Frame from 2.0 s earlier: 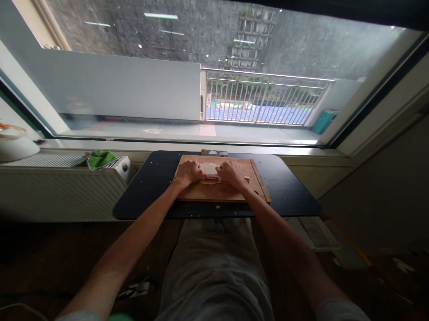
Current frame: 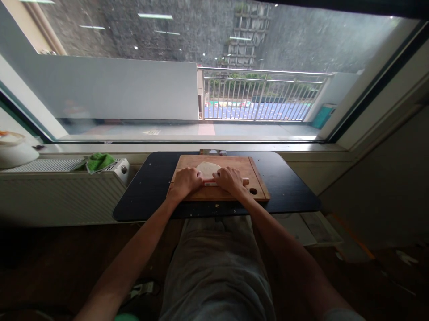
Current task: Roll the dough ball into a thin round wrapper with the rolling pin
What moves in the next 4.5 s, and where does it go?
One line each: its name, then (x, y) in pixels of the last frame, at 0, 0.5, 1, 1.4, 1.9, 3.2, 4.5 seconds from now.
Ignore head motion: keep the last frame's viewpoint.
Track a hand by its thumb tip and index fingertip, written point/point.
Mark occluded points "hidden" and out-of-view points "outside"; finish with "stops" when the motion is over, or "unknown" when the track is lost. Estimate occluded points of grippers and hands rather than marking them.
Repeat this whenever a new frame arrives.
wooden rolling pin with red label: (211, 182) (211, 179) (211, 181) (217, 180) (216, 170) (212, 184) (211, 184)
left hand: (199, 172)/(196, 178) (201, 165)/(197, 169) (199, 169)/(196, 175) (205, 164)/(200, 165) (189, 166)/(184, 171) (200, 175)/(197, 181) (199, 176)/(195, 182)
right hand: (216, 172)/(219, 177) (215, 166)/(219, 171) (213, 181)/(216, 178) (222, 186)/(226, 182) (220, 175)/(225, 173) stops

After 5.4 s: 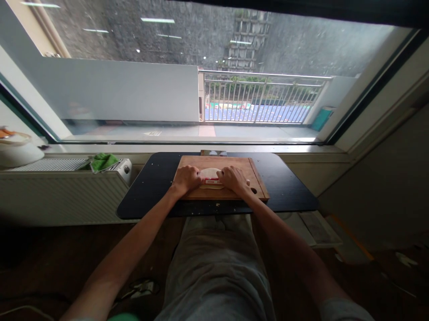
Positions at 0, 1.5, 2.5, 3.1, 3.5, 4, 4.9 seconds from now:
right hand: (220, 170)/(223, 176) (219, 168)/(223, 173) (221, 173)/(223, 180) (217, 184)/(217, 185) stops

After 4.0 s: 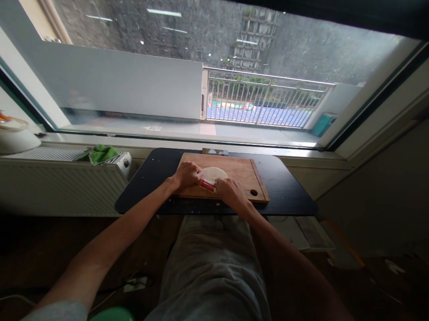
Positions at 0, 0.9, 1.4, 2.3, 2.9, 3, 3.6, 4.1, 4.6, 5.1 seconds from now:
wooden rolling pin with red label: (209, 185) (210, 184) (209, 184) (209, 185) (208, 185) (208, 185) (207, 185) (208, 185) (213, 185) (230, 160)
right hand: (217, 183)/(218, 187) (217, 183)/(218, 186) (217, 182)/(218, 186) (216, 181)/(218, 186) (216, 184)/(216, 188) (216, 185)/(216, 189) (214, 186)/(213, 190) (213, 186)/(213, 189) (221, 191)/(223, 187) (235, 177)/(239, 176)

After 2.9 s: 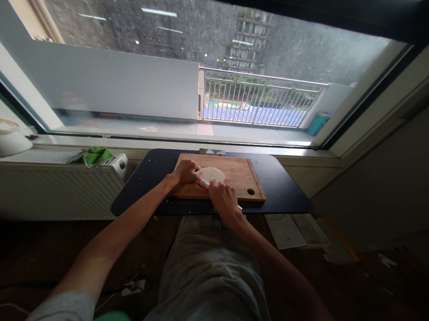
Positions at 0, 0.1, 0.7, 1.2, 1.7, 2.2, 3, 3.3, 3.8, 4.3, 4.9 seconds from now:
wooden rolling pin with red label: (206, 185) (206, 185) (205, 185) (205, 185) (211, 185) (227, 160) (224, 170) (216, 172) (211, 170) (210, 172) (209, 174)
right hand: (214, 184)/(214, 188) (214, 185)/(213, 188) (211, 186)/(210, 190) (211, 186)/(211, 189) (218, 191)/(220, 187) (233, 177)/(237, 175) (232, 184)/(238, 184) (228, 181)/(231, 180) (220, 164)/(222, 169) stops

